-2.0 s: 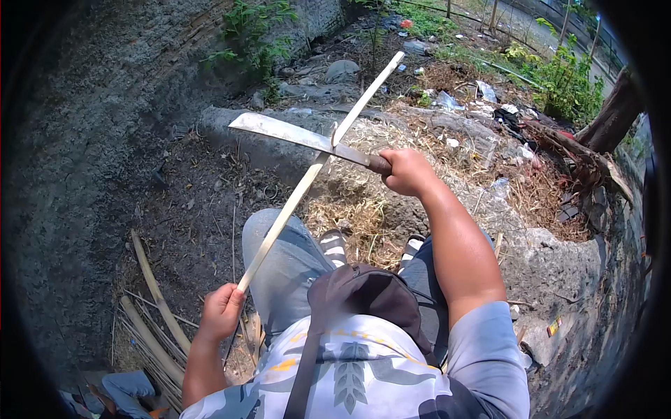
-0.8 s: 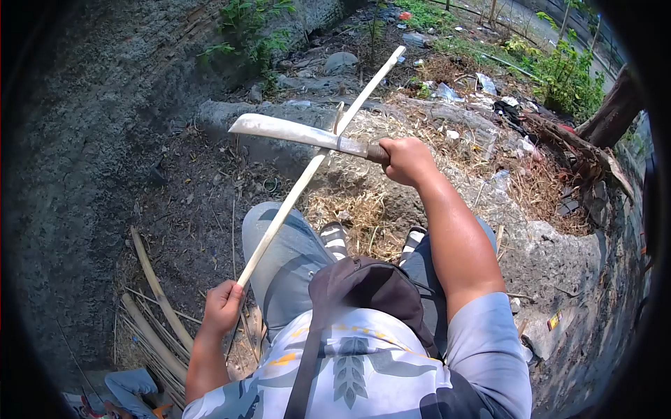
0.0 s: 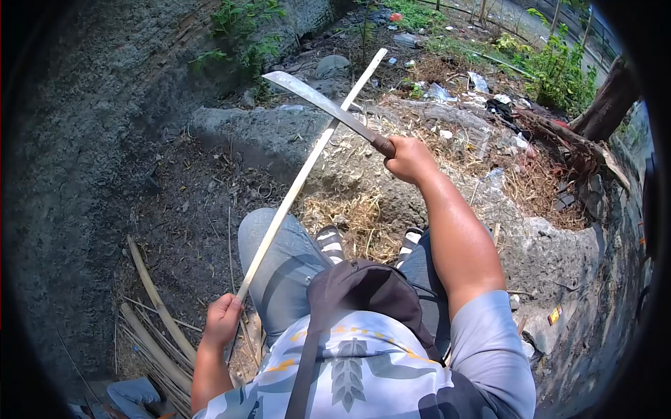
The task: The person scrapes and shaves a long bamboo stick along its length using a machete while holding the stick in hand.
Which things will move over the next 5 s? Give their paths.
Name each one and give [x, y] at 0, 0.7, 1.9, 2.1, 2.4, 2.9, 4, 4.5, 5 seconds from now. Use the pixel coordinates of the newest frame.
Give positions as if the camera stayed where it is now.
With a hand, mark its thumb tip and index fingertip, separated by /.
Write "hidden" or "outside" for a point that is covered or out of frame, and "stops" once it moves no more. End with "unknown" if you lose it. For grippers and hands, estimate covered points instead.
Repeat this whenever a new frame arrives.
machete with wooden handle: [337, 111] [395, 74] [302, 181] [320, 140] [305, 172] [329, 158] [323, 130] [362, 124] [336, 134]
long pale bamboo stick: [302, 176] [300, 151] [304, 173] [302, 173] [307, 185] [317, 197] [297, 172] [317, 195] [319, 190]
left hand: [237, 298]/[241, 309] [227, 302]/[232, 314] [249, 303]/[250, 312] [251, 303]/[250, 311] [251, 301]/[249, 310] [251, 301]/[246, 308] [249, 296]/[249, 304] stops
right hand: [392, 158]/[387, 149] [403, 137]/[408, 135] [370, 191]/[365, 184] [380, 172]/[376, 165] [369, 193]/[364, 186] [383, 184]/[379, 178] [388, 166]/[383, 161] [403, 162]/[402, 157] [393, 167]/[389, 161]

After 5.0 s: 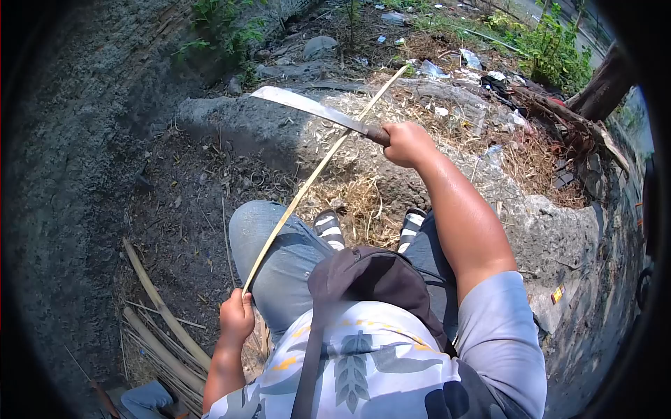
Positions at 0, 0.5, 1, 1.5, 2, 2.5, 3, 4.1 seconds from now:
machete with wooden handle: [329, 114] [298, 173] [292, 182] [308, 123] [355, 95] [309, 154] [343, 99] [316, 169]
long pale bamboo stick: [315, 175] [296, 163] [303, 170] [299, 156] [307, 164] [303, 163] [311, 164] [294, 190]
left hand: [248, 293]/[245, 301] [249, 292]/[249, 303] [247, 289]/[244, 298] [249, 287]/[248, 296] [247, 286]/[244, 294] [247, 287]/[244, 296] [246, 283]/[243, 293] [232, 312]/[232, 321]
right hand: [392, 147]/[387, 141] [372, 170]/[366, 164] [367, 181]/[360, 175] [379, 152]/[373, 147] [404, 137]/[400, 131] [384, 159]/[378, 154] [396, 140]/[393, 135] [390, 164]/[383, 160]

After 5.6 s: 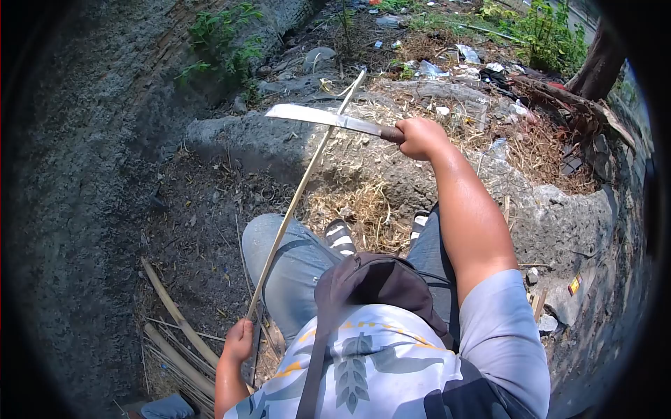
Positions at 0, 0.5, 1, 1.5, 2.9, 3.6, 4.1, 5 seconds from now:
machete with wooden handle: [340, 120] [404, 73] [330, 99] [328, 95] [445, 119] [276, 205] [282, 203] [281, 159]
long pale bamboo stick: [297, 195] [295, 186] [289, 182] [282, 182] [282, 177] [289, 181] [290, 182] [291, 175]
left hand: [249, 322]/[250, 331] [251, 320]/[254, 332] [254, 317]/[261, 327] [252, 313]/[260, 316] [260, 310]/[261, 319] [260, 302]/[261, 312] [262, 301]/[266, 315] [261, 297]/[265, 313]
right hand: [408, 145]/[402, 138] [410, 124]/[417, 121] [377, 149]/[384, 140] [371, 145]/[381, 138] [455, 102]/[459, 108] [351, 195]/[343, 189] [352, 193]/[344, 189] [355, 171]/[349, 164]

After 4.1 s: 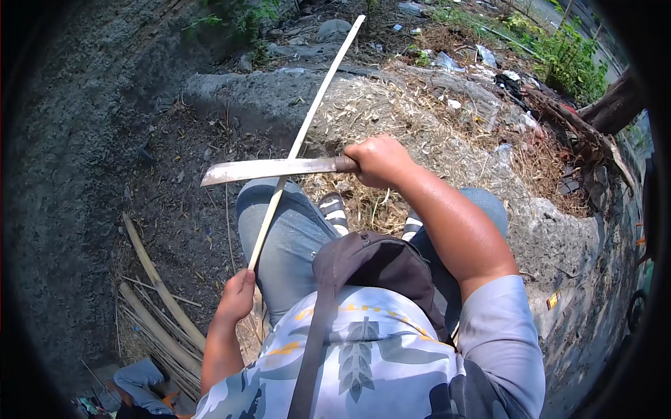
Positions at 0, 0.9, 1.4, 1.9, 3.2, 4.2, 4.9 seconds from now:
machete with wooden handle: [287, 167] [294, 119] [301, 120] [321, 105] [329, 93] [307, 141] [321, 128]
left hand: [250, 271]/[253, 286] [250, 266]/[252, 283] [250, 265]/[251, 281] [250, 263]/[252, 283] [250, 262]/[250, 279] [244, 275]/[248, 291] [242, 281]/[242, 263]
right hand: [364, 168]/[356, 162] [372, 145]/[367, 137] [377, 140]/[371, 133] [389, 134]/[384, 128] [393, 131]/[389, 124] [384, 151]/[378, 145] [394, 143]/[388, 136]

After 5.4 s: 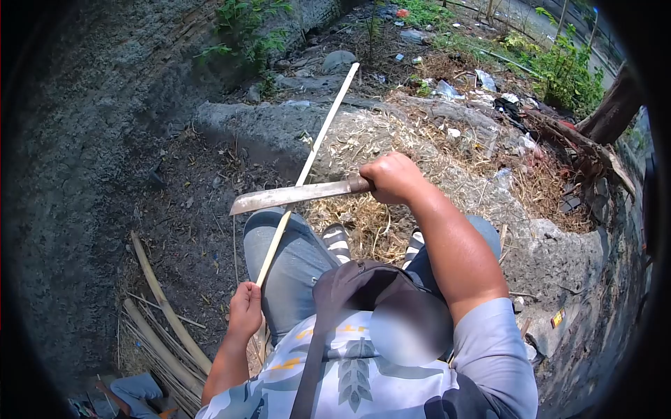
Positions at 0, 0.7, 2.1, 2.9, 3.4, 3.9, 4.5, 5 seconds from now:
machete with wooden handle: [309, 192] [307, 200] [311, 159] [332, 130] [306, 167] [299, 183] [319, 146] [315, 153]
right hand: [378, 186]/[374, 181] [375, 181]/[371, 180] [383, 175]/[377, 168] [396, 162]/[391, 157] [367, 184]/[373, 171] [361, 197]/[367, 181] [371, 168]/[386, 157] [375, 178]/[384, 166]

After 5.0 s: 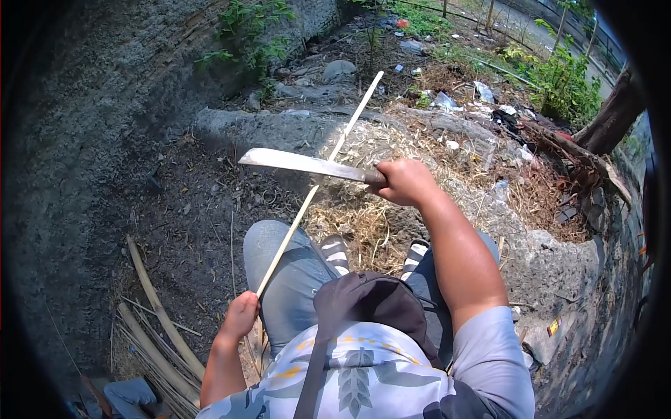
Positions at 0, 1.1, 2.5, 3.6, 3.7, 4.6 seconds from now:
machete with wooden handle: [318, 166] [317, 169] [309, 174] [320, 197] [339, 160] [353, 146]
long pale bamboo stick: [316, 186] [318, 189] [310, 176] [329, 194] stops
left hand: [254, 294]/[257, 308] [255, 292]/[258, 307] [239, 299]/[243, 309] [260, 304]/[259, 313] stops
right hand: [378, 191]/[387, 180] [376, 198]/[380, 189] [374, 197]/[378, 184] [385, 205]/[393, 191] [391, 187]/[403, 177] [405, 179]/[417, 170]

